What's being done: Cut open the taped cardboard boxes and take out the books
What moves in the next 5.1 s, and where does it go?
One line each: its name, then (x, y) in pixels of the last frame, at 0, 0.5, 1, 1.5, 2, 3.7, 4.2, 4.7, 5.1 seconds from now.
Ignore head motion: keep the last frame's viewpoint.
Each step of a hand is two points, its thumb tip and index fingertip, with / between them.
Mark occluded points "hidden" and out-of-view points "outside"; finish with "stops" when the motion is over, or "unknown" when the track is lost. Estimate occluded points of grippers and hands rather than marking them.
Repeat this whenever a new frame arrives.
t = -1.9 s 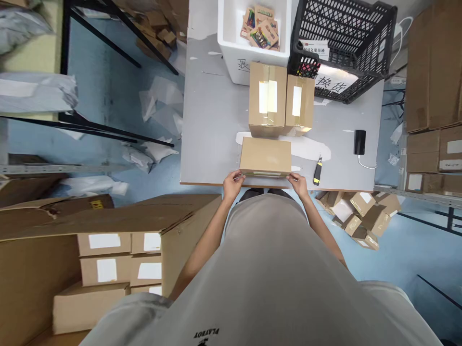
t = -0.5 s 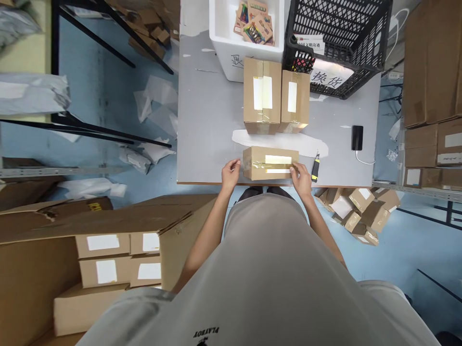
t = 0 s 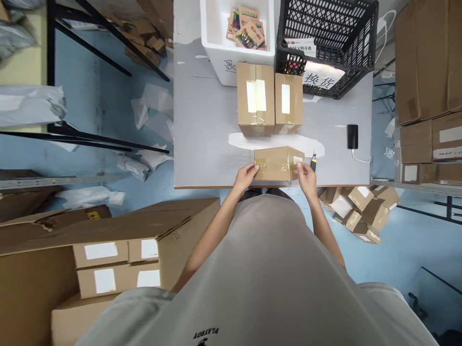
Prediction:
small taped cardboard box: (278, 163) (255, 166) (263, 165) (281, 167) (256, 167) (285, 165) (292, 168) (276, 167) (268, 165)
left hand: (260, 164)/(260, 166) (240, 166)/(236, 165) (234, 163)/(238, 167) (259, 166)/(257, 167) (238, 169)/(235, 167) (296, 187)/(295, 171) (301, 192)/(301, 179) (282, 185)/(280, 169) (244, 168)/(244, 163)
right hand: (297, 163)/(295, 163) (273, 167)/(269, 169) (282, 167)/(276, 170) (304, 165)/(302, 162) (278, 164)/(275, 164) unknown

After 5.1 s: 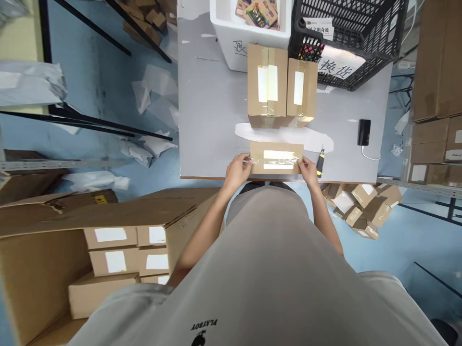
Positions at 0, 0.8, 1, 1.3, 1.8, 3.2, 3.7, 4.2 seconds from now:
small taped cardboard box: (276, 159) (245, 152) (244, 152) (232, 149) (235, 154) (262, 161) stops
large taped cardboard box: (267, 85) (267, 85) (267, 85) (267, 85) (267, 85) (263, 88) (227, 84) (228, 82)
narrow taped cardboard box: (302, 91) (302, 91) (302, 91) (302, 91) (302, 91) (297, 95) (265, 89) (265, 83)
left hand: (251, 161)/(252, 156) (233, 151)/(229, 148) (232, 151)/(229, 148) (210, 147)/(206, 143) (211, 153)/(209, 147) (258, 111)/(251, 104) (221, 106)/(217, 99) (227, 138)/(224, 138)
right hand: (297, 158)/(294, 158) (264, 165)/(267, 156) (260, 165)/(262, 157) (263, 161)/(265, 157) (259, 159)/(259, 157) (296, 111)/(301, 106) (267, 108)/(274, 101) (312, 149)/(321, 147)

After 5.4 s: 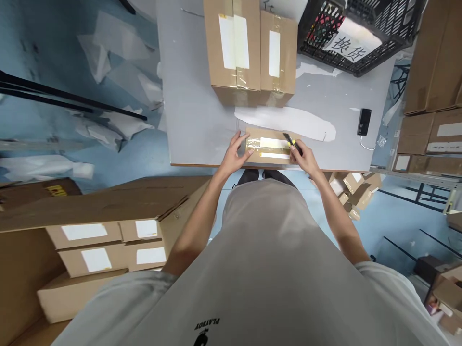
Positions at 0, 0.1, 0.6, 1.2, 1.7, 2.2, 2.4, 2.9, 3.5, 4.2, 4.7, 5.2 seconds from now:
small taped cardboard box: (272, 147) (273, 147) (273, 146) (273, 150) (272, 148) (272, 148) (273, 148) (271, 148) (260, 148) (294, 144) stops
yellow and black utility knife: (294, 144) (281, 148) (259, 148) (256, 149) (255, 148) (302, 151) (308, 151) (308, 151) (306, 153) (334, 137) (328, 142) (301, 158)
left hand: (253, 152)/(249, 135) (252, 152)/(250, 136) (252, 154)/(253, 136) (252, 158)/(254, 140) (251, 158)/(252, 139) (251, 153)/(250, 136) (251, 153)/(248, 136) (252, 150)/(245, 134) (234, 148)/(224, 134) unknown
right hand: (290, 144)/(288, 149) (278, 148)/(279, 149) (261, 149)/(263, 145) (262, 152)/(261, 147) (262, 151)/(260, 146) (305, 153)/(302, 154) (307, 155)/(306, 154) (303, 153)/(299, 152) (292, 148)/(292, 152) (313, 138)/(313, 143) (312, 140)/(315, 145) (295, 160)/(294, 158)

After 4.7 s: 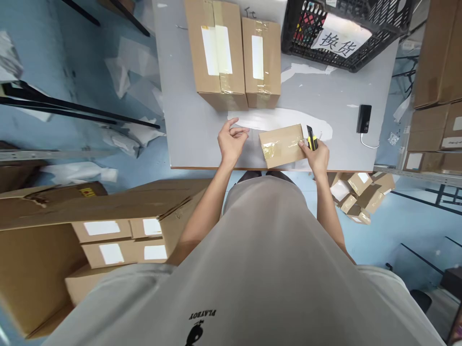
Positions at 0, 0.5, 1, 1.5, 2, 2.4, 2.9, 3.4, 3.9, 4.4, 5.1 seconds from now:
yellow and black utility knife: (312, 140) (285, 158) (271, 158) (267, 156) (269, 168) (292, 161) (309, 153) (304, 152) (303, 153) (304, 155) (312, 166)
left hand: (245, 133)/(239, 119) (265, 139)/(262, 132) (264, 140)/(263, 134) (264, 140)/(264, 135) (263, 140)/(264, 136) (264, 138)/(262, 132) (299, 149)/(300, 142) (295, 149)/(300, 141) (297, 150)/(302, 140) (295, 150)/(301, 145) (294, 150)/(300, 144)
right hand: (301, 139)/(305, 145) (281, 161)/(282, 158) (268, 161)/(267, 159) (267, 161)/(267, 161) (270, 171)/(270, 171) (291, 164)/(290, 162) (306, 155)/(303, 152) (303, 154)/(300, 150) (304, 156)/(303, 152) (305, 161)/(304, 159) (309, 166)/(308, 167)

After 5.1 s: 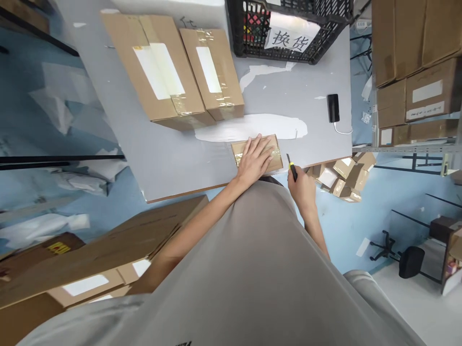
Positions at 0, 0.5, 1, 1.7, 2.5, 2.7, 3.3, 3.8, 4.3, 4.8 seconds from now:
small taped cardboard box: (257, 156) (234, 161) (257, 154) (258, 155) (258, 155) (257, 154) (247, 158) (245, 157) (256, 151) (258, 150)
yellow and black utility knife: (292, 168) (273, 158) (289, 153) (249, 159) (262, 154) (296, 147) (290, 154) (286, 156) (292, 145) (256, 163)
left hand: (271, 158)/(277, 150) (225, 169)/(222, 157) (237, 163)/(232, 155) (240, 165)/(237, 152) (239, 165)/(236, 151) (239, 164)/(235, 151) (226, 163)/(218, 154) (215, 165)/(211, 155) (227, 152)/(226, 146) (236, 147)/(233, 140)
right hand: (289, 169)/(289, 170) (263, 152)/(268, 158) (281, 151)/(284, 154) (247, 162)/(249, 160) (268, 156)/(263, 156) (292, 150)/(290, 150) (281, 158)/(283, 159) (273, 154)/(274, 156) (280, 145)/(284, 148) (255, 168)/(252, 163)

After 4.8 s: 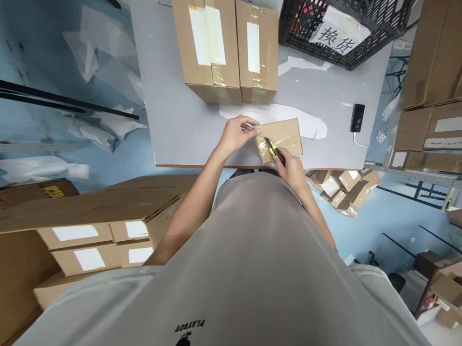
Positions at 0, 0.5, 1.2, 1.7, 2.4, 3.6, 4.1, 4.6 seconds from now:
yellow and black utility knife: (276, 152) (266, 153) (263, 159) (261, 154) (290, 153) (299, 151) (299, 153) (313, 160)
left hand: (260, 132)/(258, 125) (259, 133)/(259, 127) (257, 136)/(261, 131) (256, 135)/(258, 130) (260, 131)/(255, 124) (297, 157)/(298, 137) (296, 160)/(298, 138) (293, 160)/(295, 133)
right hand: (275, 156)/(272, 151) (266, 156)/(264, 152) (267, 164)/(266, 163) (268, 164)/(264, 164) (291, 158)/(288, 154) (299, 153)/(298, 146) (299, 159)/(299, 155) (311, 161)/(312, 157)

